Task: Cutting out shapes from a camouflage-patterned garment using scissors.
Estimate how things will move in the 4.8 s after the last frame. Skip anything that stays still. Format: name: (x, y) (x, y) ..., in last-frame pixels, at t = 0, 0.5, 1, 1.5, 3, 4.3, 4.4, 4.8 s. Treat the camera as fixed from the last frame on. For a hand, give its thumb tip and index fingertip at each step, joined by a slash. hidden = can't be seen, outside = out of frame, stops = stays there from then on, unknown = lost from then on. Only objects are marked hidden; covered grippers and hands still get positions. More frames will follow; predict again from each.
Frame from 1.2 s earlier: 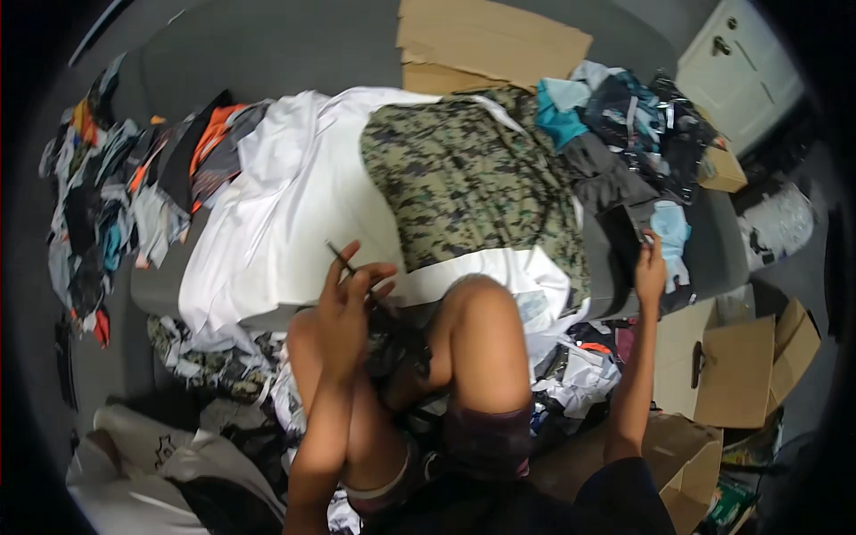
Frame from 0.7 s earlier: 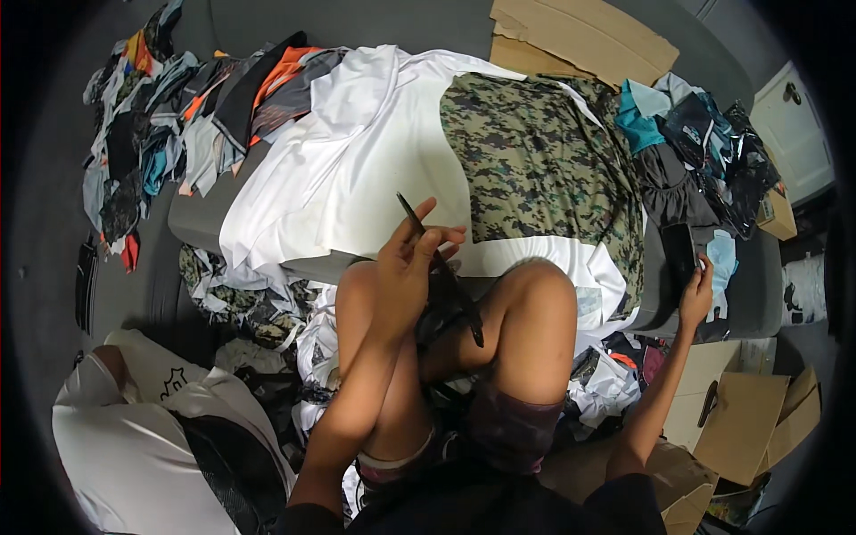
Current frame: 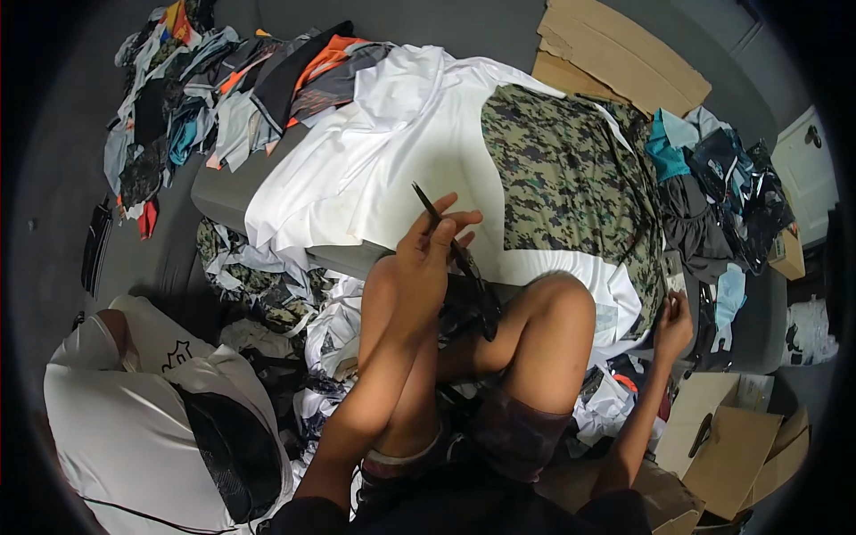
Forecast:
large black scissors: (461, 257) (446, 251) (434, 258) (441, 271) (447, 268) (465, 360) (463, 361) (489, 354)
white fabric with camouflage panel: (481, 181) (481, 181) (481, 181) (481, 181) (481, 181) (481, 181) (476, 164) (470, 166)
left hand: (450, 220)/(454, 200) (421, 213)/(430, 197) (411, 215)/(422, 199) (431, 223)/(438, 207) (404, 212)/(433, 195) (439, 266)/(429, 224) (436, 268)/(428, 225) (419, 264)/(408, 221)
right hand: (672, 305)/(676, 294) (471, 298)/(471, 258) (463, 328)/(468, 299) (445, 352)/(461, 335) (447, 339)/(474, 335) (443, 395)/(439, 399) (441, 396)/(439, 402) (457, 391)/(455, 393)

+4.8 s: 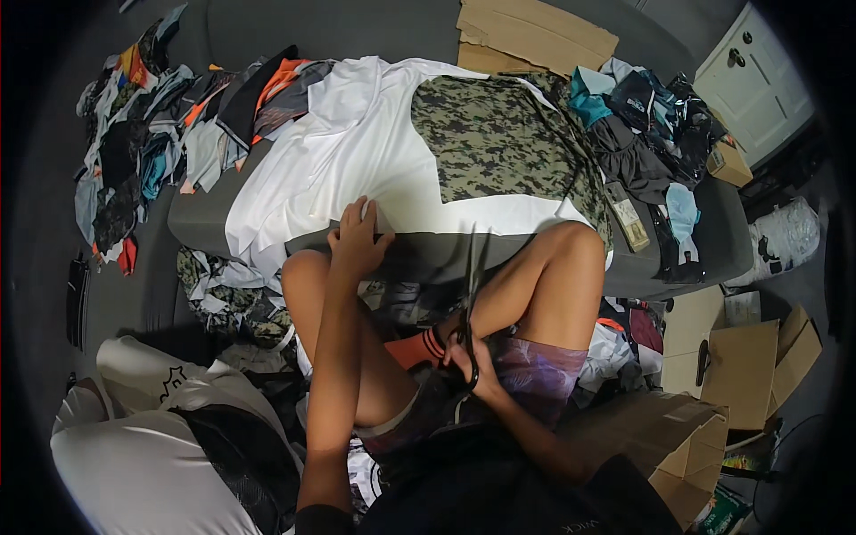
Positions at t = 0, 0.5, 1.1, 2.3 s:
large black scissors: (469, 302) (501, 290) (453, 314) (445, 302)
left hand: (388, 238)/(372, 203) (394, 239)/(375, 208) (399, 240)/(374, 213) (423, 232)/(419, 228)
right hand: (449, 343)/(448, 348) (498, 301)/(474, 313) (438, 349)/(433, 357) (427, 341)/(435, 343)

